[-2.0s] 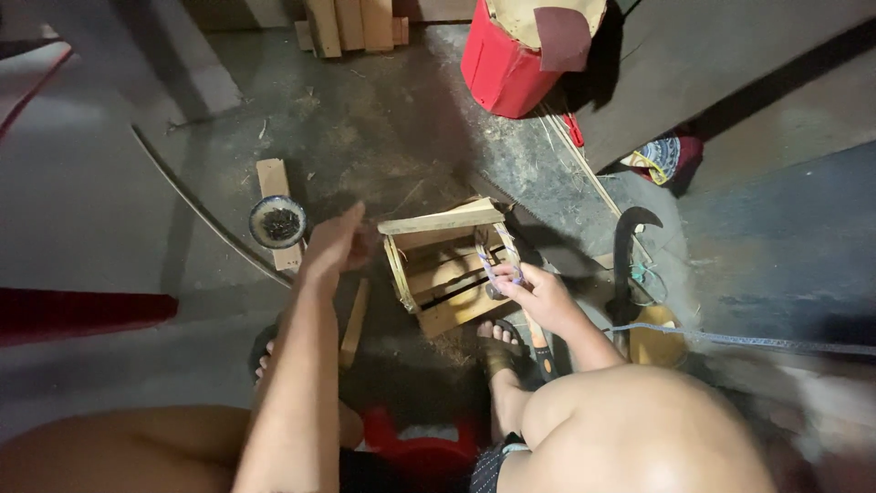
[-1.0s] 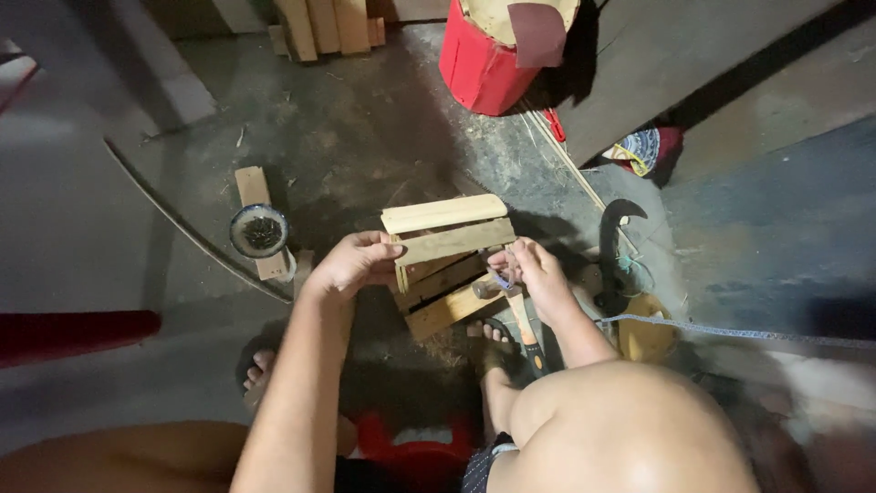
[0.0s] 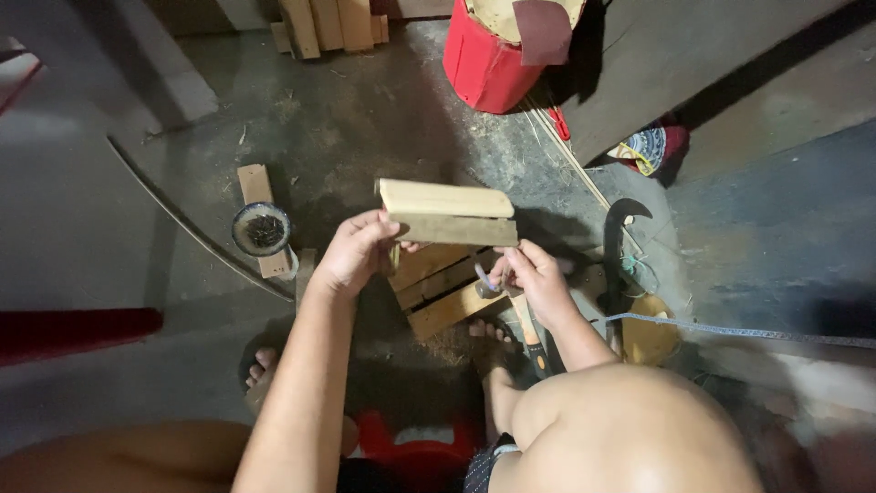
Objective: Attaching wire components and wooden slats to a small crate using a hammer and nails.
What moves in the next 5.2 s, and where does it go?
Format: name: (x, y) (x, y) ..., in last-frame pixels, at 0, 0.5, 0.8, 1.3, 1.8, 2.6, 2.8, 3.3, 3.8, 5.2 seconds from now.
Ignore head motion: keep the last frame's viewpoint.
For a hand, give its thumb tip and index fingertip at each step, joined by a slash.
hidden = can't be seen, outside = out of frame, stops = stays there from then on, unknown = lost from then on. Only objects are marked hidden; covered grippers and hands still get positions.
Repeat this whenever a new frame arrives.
wooden slat frame with wire hoops: (446, 219) (432, 154) (466, 189) (463, 201) (439, 200) (451, 206) stops
dark wooden slat: (454, 230) (478, 186) (460, 204) (441, 224) (424, 223) (428, 224) (427, 228) (429, 231) (429, 233) (425, 228)
left hand: (402, 223)/(398, 226) (460, 231)/(451, 213) (491, 260)/(495, 247) (495, 314)/(490, 313) (446, 266)/(434, 254) (445, 283)/(444, 259) (382, 248)/(376, 237) (264, 223)/(274, 232) (275, 217)/(268, 220) (292, 232)/(294, 232)
right hand: (509, 251)/(498, 250) (531, 227)/(538, 218) (509, 232)/(503, 225) (491, 253)/(505, 234) (468, 244)/(475, 230) (500, 251)/(488, 218) (503, 250)/(491, 220) (505, 255)/(492, 225) (507, 258)/(492, 227) (500, 253)/(489, 228)

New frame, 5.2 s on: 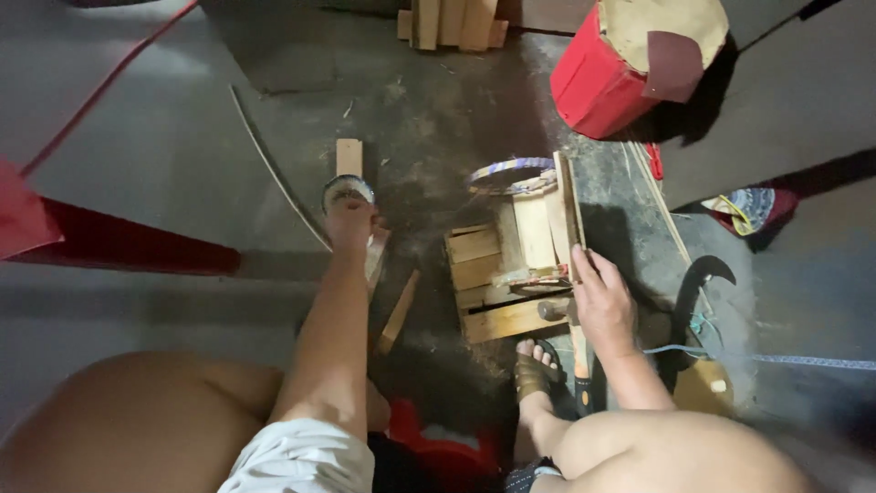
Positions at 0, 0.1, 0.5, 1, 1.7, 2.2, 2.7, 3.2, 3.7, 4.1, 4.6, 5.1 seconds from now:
small nail: hidden hidden hidden hidden (401, 201) (475, 228) (465, 261) hidden hidden hidden hidden hidden
left hand: (375, 210)/(377, 210) (342, 213)/(349, 219) (354, 204)/(354, 201) (355, 202)/(354, 204) (392, 194)/(396, 194) (474, 219)/(472, 217) (468, 267)/(465, 261) (517, 309)/(519, 306) (511, 283)/(506, 291) stops

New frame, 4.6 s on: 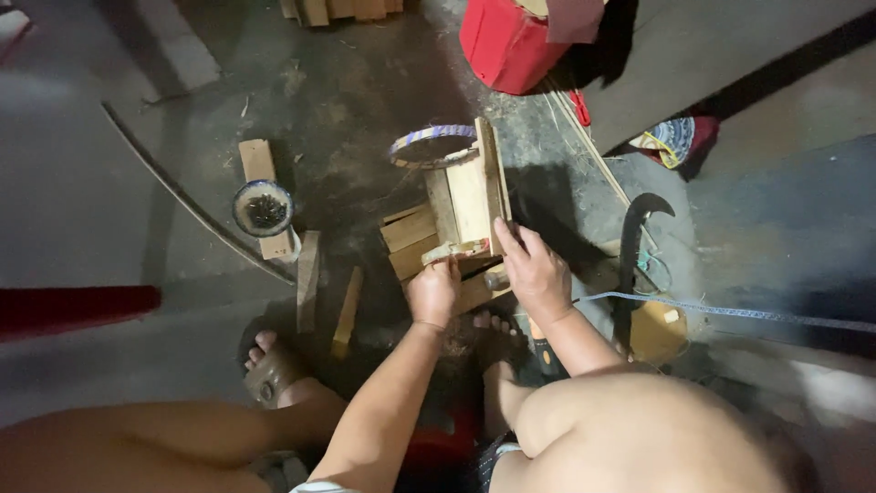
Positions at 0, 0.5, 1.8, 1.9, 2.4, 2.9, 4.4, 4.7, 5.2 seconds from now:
wooden slat frame with wire hoops: (461, 192) (461, 190) (460, 196) (459, 197) (458, 203) (458, 223) (448, 209) (452, 212) (455, 214)
dark wooden slat: (441, 207) (440, 206) (442, 215) (441, 214) (439, 226) (447, 242) stops
claw hammer: (537, 329) (537, 329) (537, 329) (537, 329) (537, 329) (532, 306) (548, 262) (540, 265) (542, 271)
left hand: (453, 264)/(448, 273) (453, 260)/(447, 276) (389, 253)/(367, 230) (399, 210)/(349, 181) (388, 201)/(389, 183) (391, 260)/(389, 246) (388, 261)/(380, 252) (395, 262)/(386, 252) (402, 264)/(394, 254)
right hand: (509, 249)/(496, 224) (509, 248)/(496, 223) (515, 241)/(499, 218) (515, 238)/(497, 216) (526, 230)/(509, 207) (513, 321)/(540, 306) (537, 274)/(533, 290) (531, 272)/(536, 286) (532, 279)/(533, 293)

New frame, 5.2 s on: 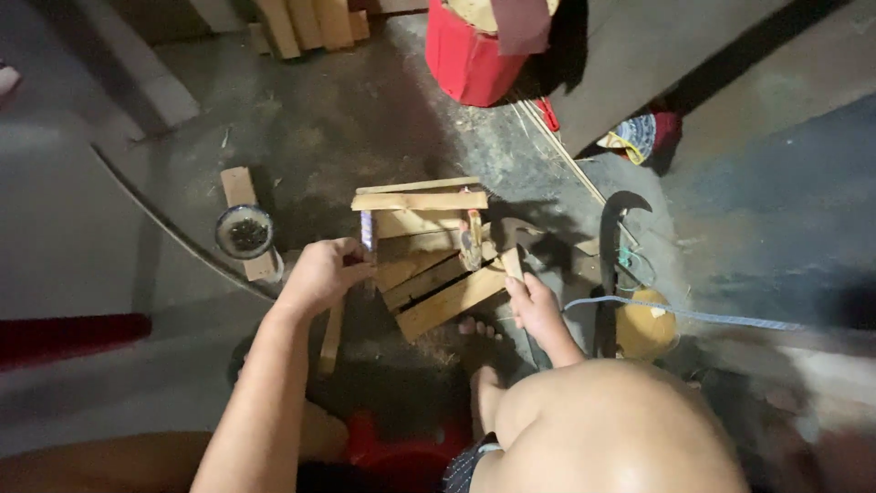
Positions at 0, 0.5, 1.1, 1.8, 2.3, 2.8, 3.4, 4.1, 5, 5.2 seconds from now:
claw hammer: (515, 271) (514, 270) (508, 261) (513, 253) (511, 271) (518, 274) (494, 306) stops
right hand: (508, 281)/(511, 295) (520, 283)/(527, 281) (519, 274)/(529, 268) (523, 265)/(532, 259) (521, 282)/(525, 281) (519, 278)/(526, 281) (471, 246)/(472, 234) stops

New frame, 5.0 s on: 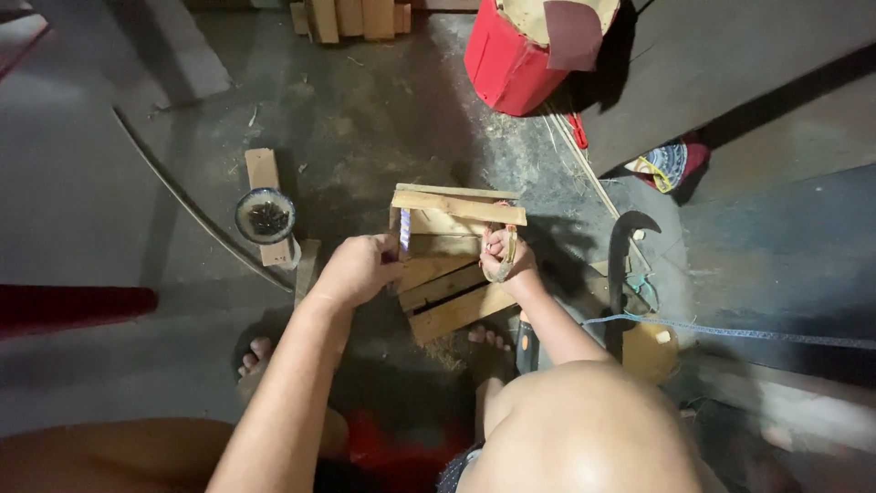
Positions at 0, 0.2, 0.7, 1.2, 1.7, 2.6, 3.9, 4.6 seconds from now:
claw hammer: (527, 323) (527, 323) (527, 323) (527, 323) (527, 323) (527, 323) (557, 310) (534, 312)
right hand: (485, 257)/(491, 244) (485, 255)/(490, 246) (483, 258)/(490, 252) (485, 258)/(491, 251) (484, 256)/(489, 252) (483, 263)/(489, 261) (538, 320)/(547, 324) (528, 323)/(540, 331)

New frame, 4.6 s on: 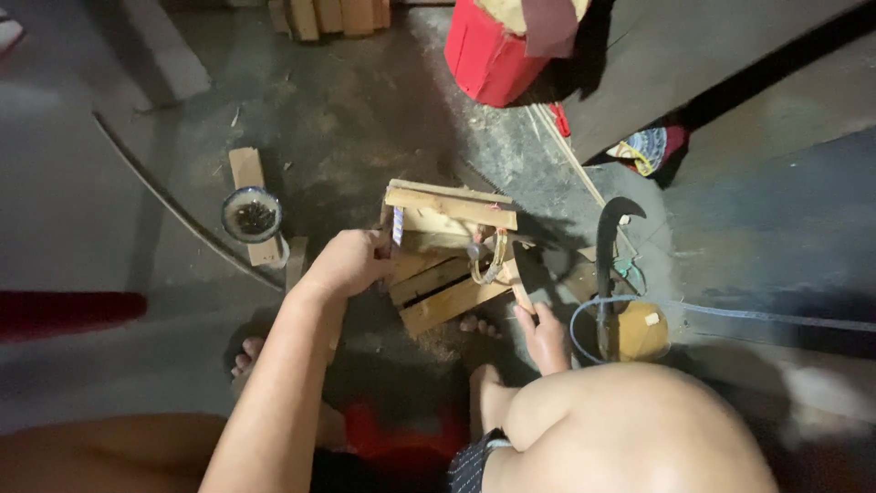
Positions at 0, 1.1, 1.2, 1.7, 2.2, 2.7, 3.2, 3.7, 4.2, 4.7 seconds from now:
claw hammer: (521, 294) (536, 292) (540, 291) (545, 279) (536, 288) (522, 290) (531, 286) (529, 294) (521, 290) (518, 303)
right hand: (519, 308)/(530, 316) (529, 303)/(542, 314) (532, 310)/(543, 316) (540, 302)/(543, 296) (534, 309)/(534, 304) (522, 307)/(518, 308) (526, 301)/(525, 303) (515, 309)/(521, 306) (510, 299)/(525, 290) (502, 255)/(497, 246)

